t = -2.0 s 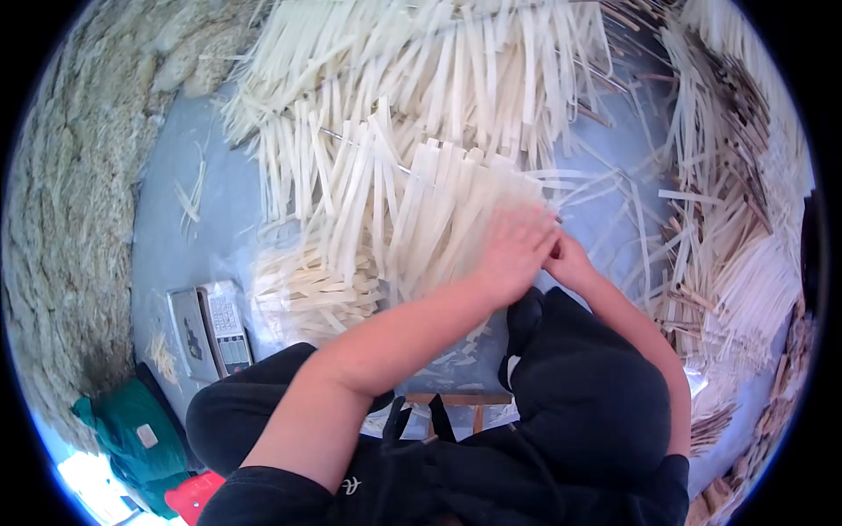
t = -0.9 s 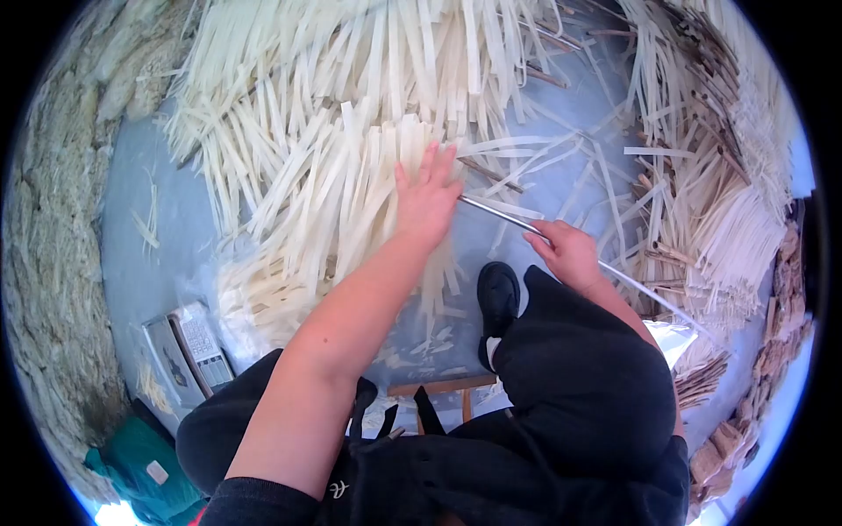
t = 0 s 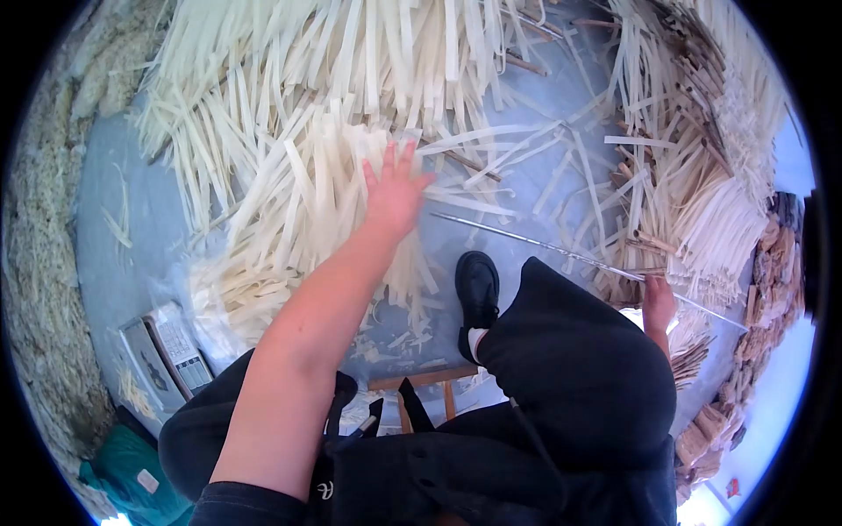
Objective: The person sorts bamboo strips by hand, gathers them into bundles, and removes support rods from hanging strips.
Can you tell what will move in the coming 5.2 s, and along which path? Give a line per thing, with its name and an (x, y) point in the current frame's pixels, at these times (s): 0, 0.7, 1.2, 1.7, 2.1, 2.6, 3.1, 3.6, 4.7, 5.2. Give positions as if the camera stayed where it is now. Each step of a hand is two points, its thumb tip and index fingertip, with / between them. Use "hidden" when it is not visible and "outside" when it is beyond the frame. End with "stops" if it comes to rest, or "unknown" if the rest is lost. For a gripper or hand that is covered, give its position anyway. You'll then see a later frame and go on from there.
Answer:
long thin metal rod: (599, 264) (753, 365) (731, 437) (623, 400) hidden hidden hidden hidden hidden hidden
bundle of pale flat strips: (345, 204) (345, 204) (345, 204) (345, 204) (345, 204) (365, 218) (371, 210) (393, 221) (415, 229) (414, 265)
left hand: (416, 199)/(427, 179) (611, 363)/(586, 354) (651, 498)/(667, 481) outside (243, 265)/(250, 242) (304, 187)/(276, 178) (382, 211)/(376, 175) (299, 135)/(285, 131) (406, 225)/(385, 204) (378, 247)/(367, 241)

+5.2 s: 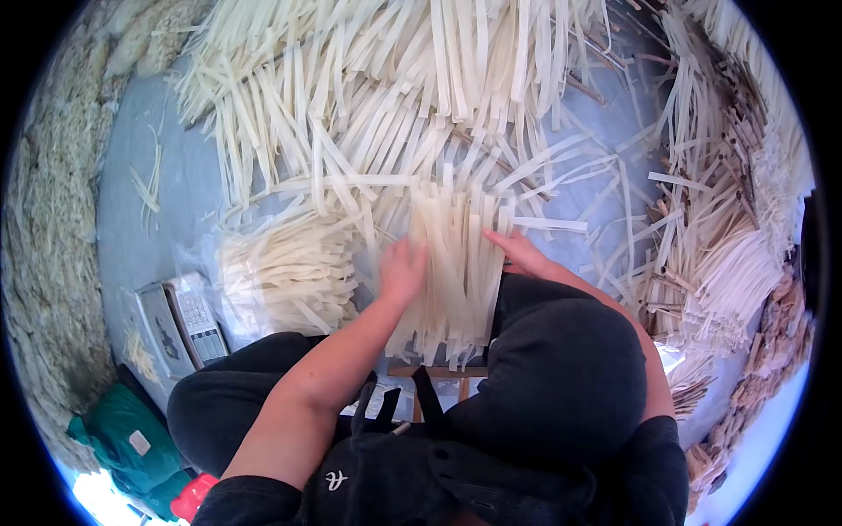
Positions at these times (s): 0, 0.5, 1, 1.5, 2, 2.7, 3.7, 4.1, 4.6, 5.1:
bundle of pale flat strips: (454, 270) (445, 281) (449, 288) stops
single pale flat strip: (368, 180) (368, 180) (368, 180) (347, 168) (346, 191) (445, 257) hidden hidden hidden hidden
left hand: (426, 249)/(413, 240) (434, 281)/(405, 264) (434, 286)/(403, 267) (365, 219)/(359, 231) (336, 166)/(337, 171) (334, 252)/(345, 211) (436, 302)/(420, 277) (386, 259)/(360, 237) (393, 274)/(382, 251) (408, 296)/(371, 279)
right hand: (482, 233)/(481, 229) (488, 234)/(493, 228) (402, 219)/(415, 217) (357, 178)/(366, 177) (340, 201)/(345, 193) (491, 44)/(456, 84) (521, 444)/(544, 294) (667, 409)/(657, 292) (720, 374)/(714, 283) (582, 294)/(572, 263)

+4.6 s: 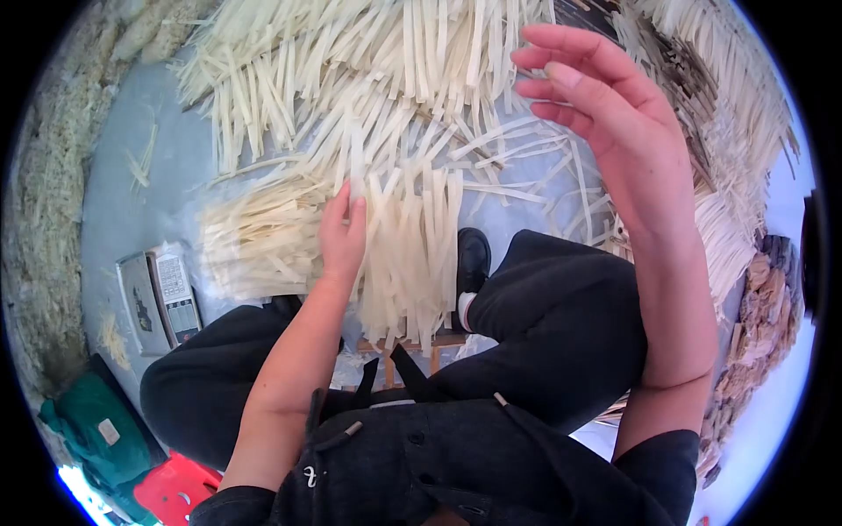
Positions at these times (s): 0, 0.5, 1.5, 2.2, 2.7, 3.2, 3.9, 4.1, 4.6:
left hand: (358, 203)/(350, 187) (373, 246)/(341, 235) (371, 241)/(353, 239) (370, 239)/(352, 240) (370, 236)/(354, 239) (369, 235)/(365, 235) (386, 241)/(368, 230) (392, 244)/(365, 227) (385, 236)/(366, 227)
right hand: (568, 73)/(530, 38) (507, 163)/(497, 146) (480, 140)/(491, 136) (478, 184)/(480, 178) (529, 175)/(532, 159) (401, 153)/(408, 149) (350, 177)/(361, 163) (358, 200)/(369, 195) (403, 178)/(417, 179)

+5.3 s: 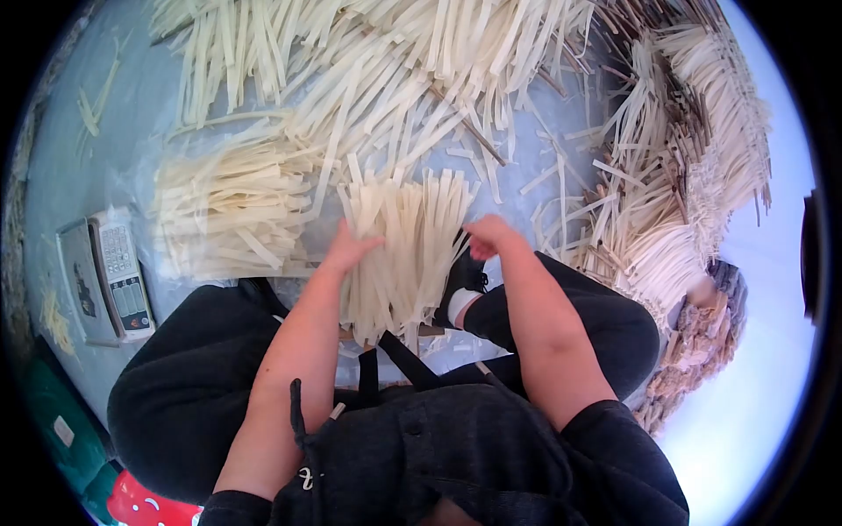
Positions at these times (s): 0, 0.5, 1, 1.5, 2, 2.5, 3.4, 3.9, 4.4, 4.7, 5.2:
bundle of pale flat strips: (401, 252) (398, 254) (385, 252) (435, 198) (613, 69) (458, 179) (445, 189) stops
left hand: (384, 240)/(356, 216) (381, 238)/(371, 224) (392, 265)/(387, 244) (470, 291)/(433, 203) (734, 223)/(621, 10) (459, 173)/(446, 170) (382, 193)/(361, 177) (330, 155)/(333, 151) (248, 77)/(247, 77) (434, 101)/(431, 85) (403, 132)/(377, 114)
right hand: (460, 223)/(470, 238) (440, 212)/(442, 220) (401, 243)/(390, 244) (490, 239)/(471, 185) unknown

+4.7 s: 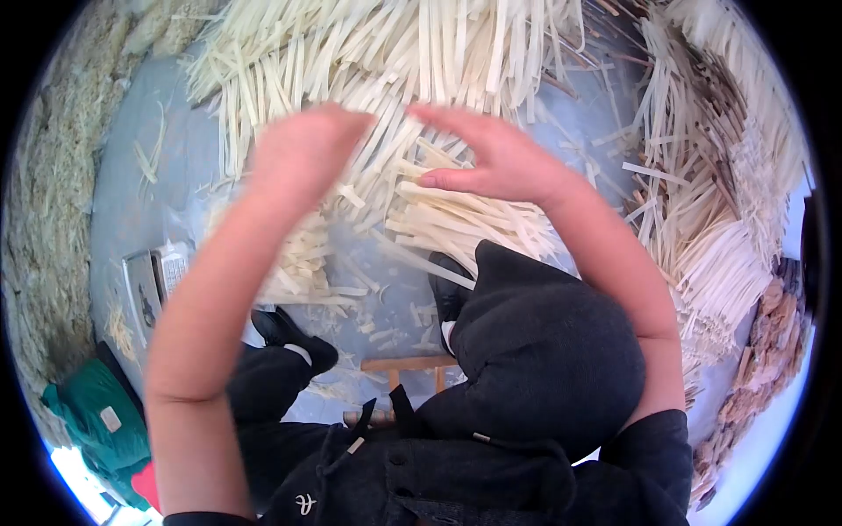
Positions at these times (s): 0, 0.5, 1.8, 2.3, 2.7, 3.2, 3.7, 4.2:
left hand: (352, 142)/(355, 127) (398, 167)/(377, 154) (398, 241)/(382, 228) (384, 247)/(366, 227) (345, 189)/(345, 182) (492, 265)/(496, 256) (453, 251)/(456, 259) (433, 267)/(436, 285)
right hand: (434, 155)/(428, 117) (534, 195)/(544, 178) (570, 251)/(566, 265) (557, 243)/(563, 246) (538, 208)/(538, 204) (482, 191)/(473, 177) (490, 188)/(494, 162) (469, 190)/(477, 160)

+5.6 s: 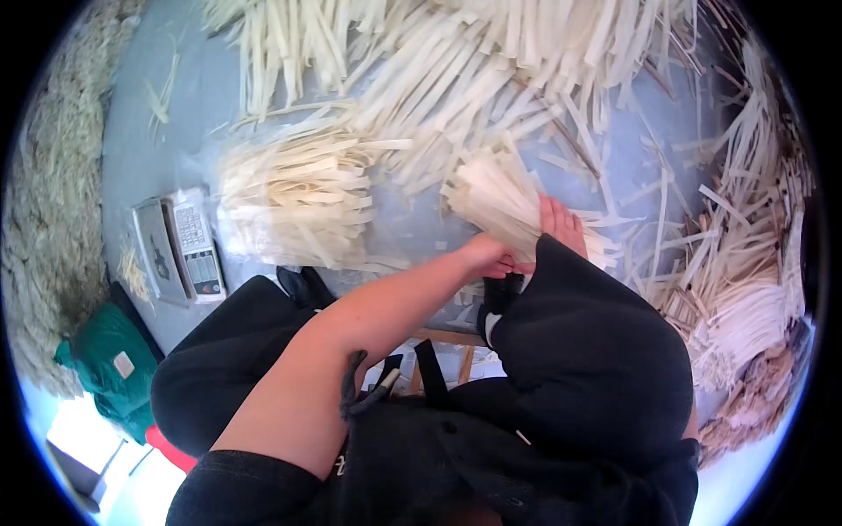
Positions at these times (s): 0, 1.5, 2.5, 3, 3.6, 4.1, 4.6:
bundle of pale flat strips: (526, 213) (545, 182) (597, 175) (627, 191) hidden hidden hidden
left hand: (517, 248)/(518, 254) (519, 190)/(520, 186) (525, 221)/(524, 206) (594, 218)/(596, 175) unknown
right hand: (531, 244)/(546, 195) (535, 221)/(569, 158) (598, 209)/(601, 169) (621, 256)/(628, 185) unknown

